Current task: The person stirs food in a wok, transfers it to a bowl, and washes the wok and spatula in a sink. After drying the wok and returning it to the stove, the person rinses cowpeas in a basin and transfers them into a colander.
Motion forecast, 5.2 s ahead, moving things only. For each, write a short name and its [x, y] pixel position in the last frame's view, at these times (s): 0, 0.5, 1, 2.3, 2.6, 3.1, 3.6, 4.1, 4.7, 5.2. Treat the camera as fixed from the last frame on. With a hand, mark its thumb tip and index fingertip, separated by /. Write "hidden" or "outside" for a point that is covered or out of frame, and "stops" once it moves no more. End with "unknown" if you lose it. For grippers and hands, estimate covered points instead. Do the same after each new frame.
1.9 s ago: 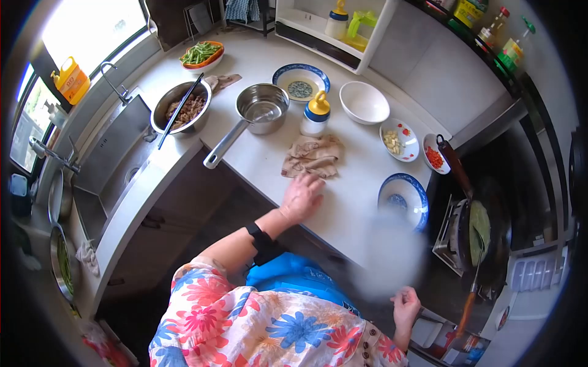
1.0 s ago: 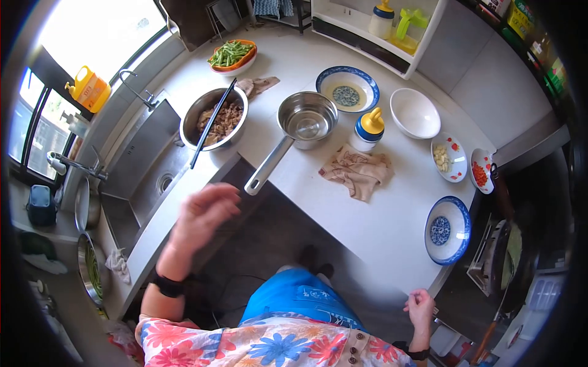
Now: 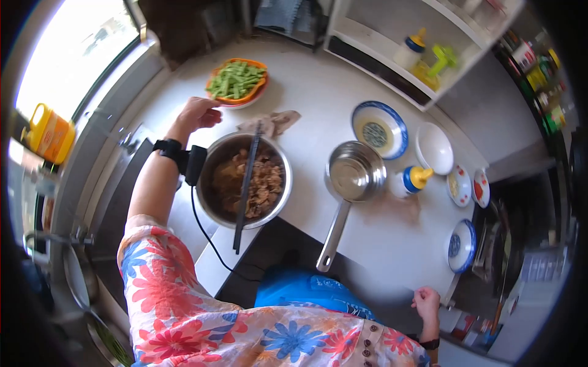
orange colander of cut green beans: [237, 81] [238, 81] [239, 79] [468, 157] [466, 154] [442, 142] [445, 149] stops
metal spatula with wooden handle: [502, 295] [502, 295] [502, 295] [502, 295] [502, 295] [502, 295] [502, 295] [502, 295] [517, 283] [521, 274]
left hand: [218, 102]/[220, 106] [219, 92]/[218, 97] [221, 87]/[222, 90] [458, 169]/[452, 167] [459, 166]/[454, 164] [436, 148]/[431, 147] [436, 155]/[434, 158] [454, 237]/[447, 237] [433, 258]/[434, 257] [433, 262]/[434, 259]
right hand: [417, 292]/[416, 294] [416, 300]/[416, 301] [413, 302]/[412, 303] [442, 324]/[442, 323] [438, 331]/[438, 331] [436, 337]/[436, 337] [423, 338]/[424, 337] [491, 324]/[503, 315] [521, 299]/[525, 294] [533, 285]/[532, 283]

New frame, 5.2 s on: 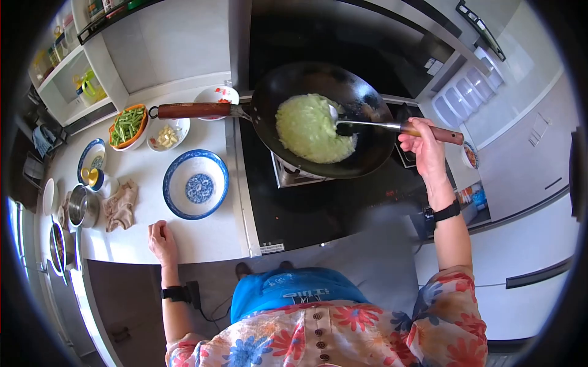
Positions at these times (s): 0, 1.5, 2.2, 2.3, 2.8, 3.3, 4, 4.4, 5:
metal spatula with wooden handle: [390, 126] [392, 95] [419, 103] [427, 109] [416, 96] [363, 82] [386, 133] [393, 106] [399, 112]
right hand: [418, 120]/[412, 120] [421, 86]/[416, 85] [447, 89]/[443, 91] [451, 80]/[448, 89] [437, 76]/[436, 80] [388, 91]/[385, 81] [424, 144]/[418, 130] [416, 104]/[414, 100] [429, 110]/[427, 106]

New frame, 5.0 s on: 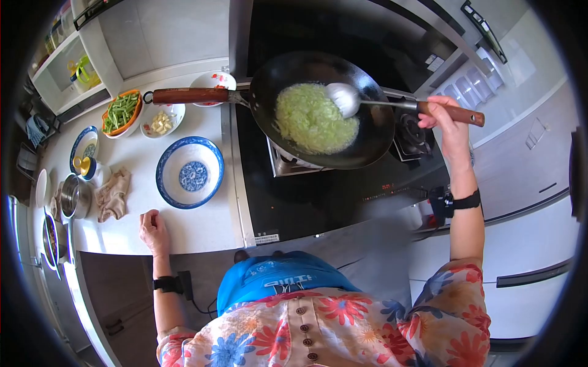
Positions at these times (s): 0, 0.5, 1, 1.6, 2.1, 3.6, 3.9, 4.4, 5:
metal spatula with wooden handle: [402, 105] [430, 100] [405, 97] [358, 141] [317, 163] stops
pair of long black chopsticks: [51, 242] [51, 242] [51, 242] [51, 242] [49, 240] [276, 99] [291, 105] [383, 101] [371, 101]
left hand: [155, 216]/[156, 213] [156, 215]/[156, 212] [156, 218]/[157, 215] [103, 234]/[101, 230] [59, 273]/[53, 268] [232, 204]/[234, 190] [292, 201]/[292, 177] [229, 226]/[230, 216] [219, 235]/[218, 227]
right hand: [433, 105]/[431, 101] [459, 80]/[457, 86] [440, 89]/[436, 86] [368, 174]/[361, 162] [312, 205]/[292, 189] [295, 233]/[245, 191] [301, 189]/[298, 173] [398, 108]/[392, 106] [383, 103]/[379, 101]

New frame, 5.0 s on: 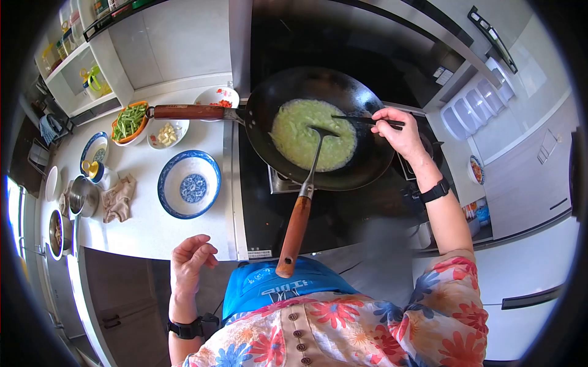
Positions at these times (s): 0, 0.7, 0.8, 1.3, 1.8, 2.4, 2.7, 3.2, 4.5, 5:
metal spatula with wooden handle: [308, 186] [308, 186] [308, 186] [308, 186] [308, 186] [308, 186] [308, 186] [308, 186] [426, 113] [386, 136]
pair of long black chopsticks: [367, 120] [393, 122] [392, 125] [412, 325] [81, 218] [48, 221] [56, 224] [58, 230] stops
deep blue-and-white patterned bowl: [189, 184] [189, 184] [189, 184] [189, 184] [189, 184] [189, 184] [189, 184] [189, 184] [191, 194] [198, 194]
left hand: [207, 247]/[208, 239] [212, 251]/[215, 245] [212, 254]/[215, 247] [178, 251]/[182, 245] [112, 246]/[120, 241] [82, 278]/[85, 273] [94, 303]/[97, 299] [102, 274]/[106, 270] [179, 221]/[180, 212] [184, 220]/[186, 210]
right hand: [379, 122]/[375, 120] [440, 133]/[430, 126] [450, 137]/[440, 129] [486, 221]/[484, 221] [100, 238]/[94, 229] [49, 228]/[46, 226] [59, 234]/[59, 235] [65, 267]/[58, 264] [449, 109]/[448, 106] [412, 134]/[409, 128]

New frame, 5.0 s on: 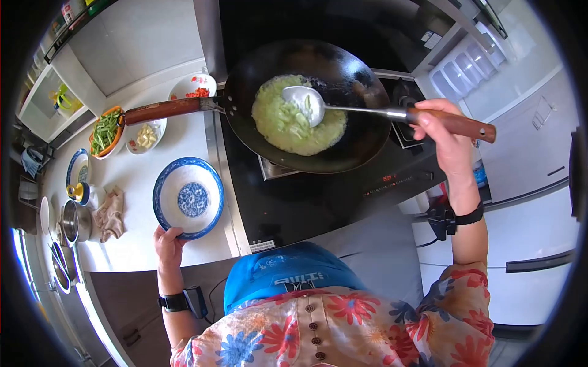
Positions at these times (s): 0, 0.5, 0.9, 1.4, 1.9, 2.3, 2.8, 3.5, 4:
metal spatula with wooden handle: [390, 114] [386, 102] [419, 78] [368, 78] [421, 85] [376, 125] [381, 130] [410, 85] [404, 116]
deep blue-and-white patterned bowl: [187, 198] [193, 203] [191, 203] [190, 199] [191, 197] [189, 192] [208, 142] [261, 97] [256, 90]
left hand: [179, 229]/[179, 218] [177, 232]/[179, 218] [173, 232]/[174, 218] [172, 229]/[173, 213] [169, 227]/[171, 210] [162, 225]/[165, 205] [165, 168]/[176, 159] [233, 105]/[235, 114] [225, 110]/[232, 111]
right hand: [424, 115]/[419, 107] [420, 77]/[415, 88] [446, 54]/[445, 58] [398, 77]/[394, 71] [457, 79]/[451, 76] [417, 124]/[402, 125] [432, 139]/[417, 134] [484, 113]/[463, 104] [472, 203]/[477, 169]

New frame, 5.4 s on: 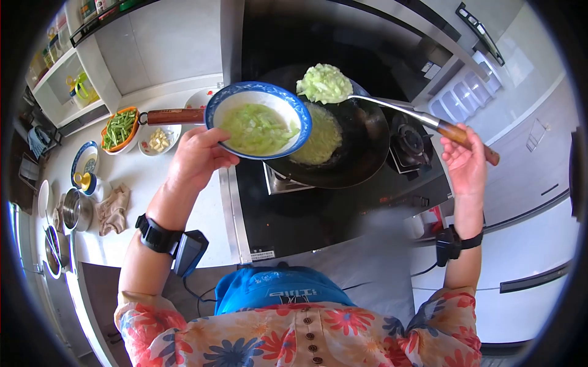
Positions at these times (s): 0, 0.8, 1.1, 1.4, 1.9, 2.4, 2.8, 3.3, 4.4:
metal spatula with wooden handle: [413, 114] [393, 126] [393, 126] [395, 133] [383, 128] [391, 106] [413, 109] [409, 122] [401, 96]
deep blue-and-white patterned bowl: [258, 120] [255, 113] [232, 121] [218, 132] [231, 131] [267, 109] [260, 108] [223, 125] [247, 121]
left hand: [224, 132]/[231, 133] [218, 129]/[226, 130] [189, 135]/[198, 133] [176, 143]/[187, 143] [189, 138]/[200, 139] [237, 112]/[243, 119] [229, 115]/[235, 119] [180, 136]/[191, 134] [210, 126]/[219, 131]
right hand: [471, 130]/[457, 124] [429, 141]/[426, 134] [434, 134]/[428, 128] [436, 125]/[427, 126] [433, 136]/[422, 134] [467, 122]/[449, 111] [475, 143]/[466, 129] [453, 116]/[447, 114] [472, 112]/[454, 105]

